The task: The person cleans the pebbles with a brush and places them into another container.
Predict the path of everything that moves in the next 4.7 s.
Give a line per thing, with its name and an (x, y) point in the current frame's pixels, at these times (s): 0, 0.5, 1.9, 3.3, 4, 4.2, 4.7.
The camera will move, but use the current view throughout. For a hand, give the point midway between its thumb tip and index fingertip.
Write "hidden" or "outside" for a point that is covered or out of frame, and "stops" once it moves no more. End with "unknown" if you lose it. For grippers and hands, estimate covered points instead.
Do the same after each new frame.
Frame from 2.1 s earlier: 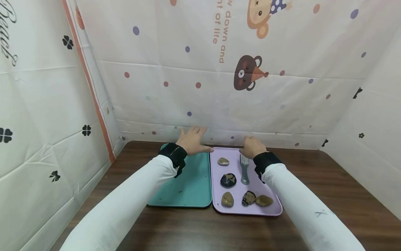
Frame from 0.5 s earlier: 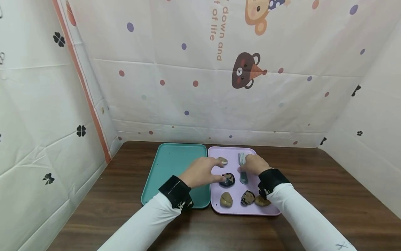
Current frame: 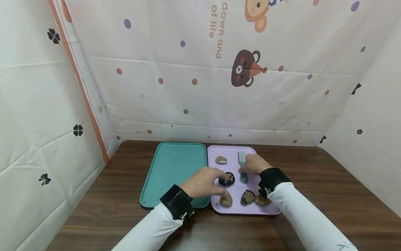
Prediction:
green brush with white bristles: (242, 167) (243, 165) (243, 164) (241, 164) (244, 159) (244, 157) (243, 153)
olive-tan pebble: (226, 200) (226, 200) (227, 198) (226, 200) (227, 198) (227, 197) (229, 192)
left hand: (230, 189) (233, 200) (232, 202) (231, 204) (231, 204) (231, 202) (232, 195)
right hand: (245, 171) (246, 171) (248, 169) (246, 171) (249, 164) (248, 163) (247, 158)

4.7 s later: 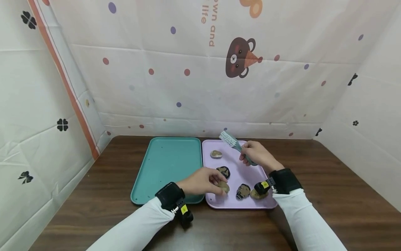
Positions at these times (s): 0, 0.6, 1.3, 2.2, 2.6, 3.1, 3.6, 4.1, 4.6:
green brush with white bristles: (238, 147) (233, 137) (226, 138) stops
olive-tan pebble: (224, 188) (217, 154) (207, 142) (203, 135) (202, 132) (202, 132) (201, 130) stops
left hand: (227, 191) (217, 156) (207, 141) (202, 135) (201, 133) (200, 131) (198, 127) stops
right hand: (243, 152) (236, 142) (231, 142) (231, 142) (230, 141) (229, 140) (227, 143) stops

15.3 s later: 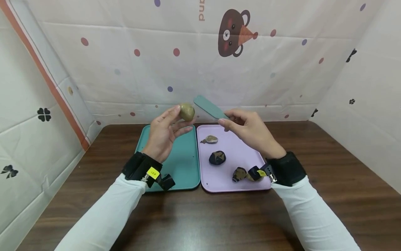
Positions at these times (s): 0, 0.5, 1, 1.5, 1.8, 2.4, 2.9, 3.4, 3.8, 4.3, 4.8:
green brush with white bristles: (220, 115) (227, 110) (233, 108) (238, 109) (241, 112) (241, 119) (243, 122) (244, 121) (248, 124) (259, 126) (263, 128)
olive-tan pebble: (187, 112) (184, 116) (180, 119) (179, 126) (178, 131) (178, 139) (178, 141) (180, 146) stops
left hand: (182, 107) (181, 110) (179, 115) (181, 124) (181, 130) (182, 137) (183, 140) (184, 145) stops
right hand: (222, 121) (229, 114) (234, 111) (239, 111) (242, 113) (246, 119) (246, 121) (247, 120) (253, 124) (262, 124) (268, 125)

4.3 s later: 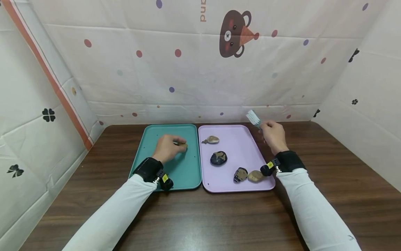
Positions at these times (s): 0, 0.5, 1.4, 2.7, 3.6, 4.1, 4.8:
green brush with white bristles: (261, 126) (265, 128) (265, 135) (262, 137) (262, 139) (262, 139) (264, 129)
left hand: (186, 146) (186, 146) (186, 146) (186, 148) (188, 146) (190, 144) (211, 151)
right hand: (264, 124) (270, 125) (268, 132) (266, 138) (267, 139) (266, 138) (265, 128)

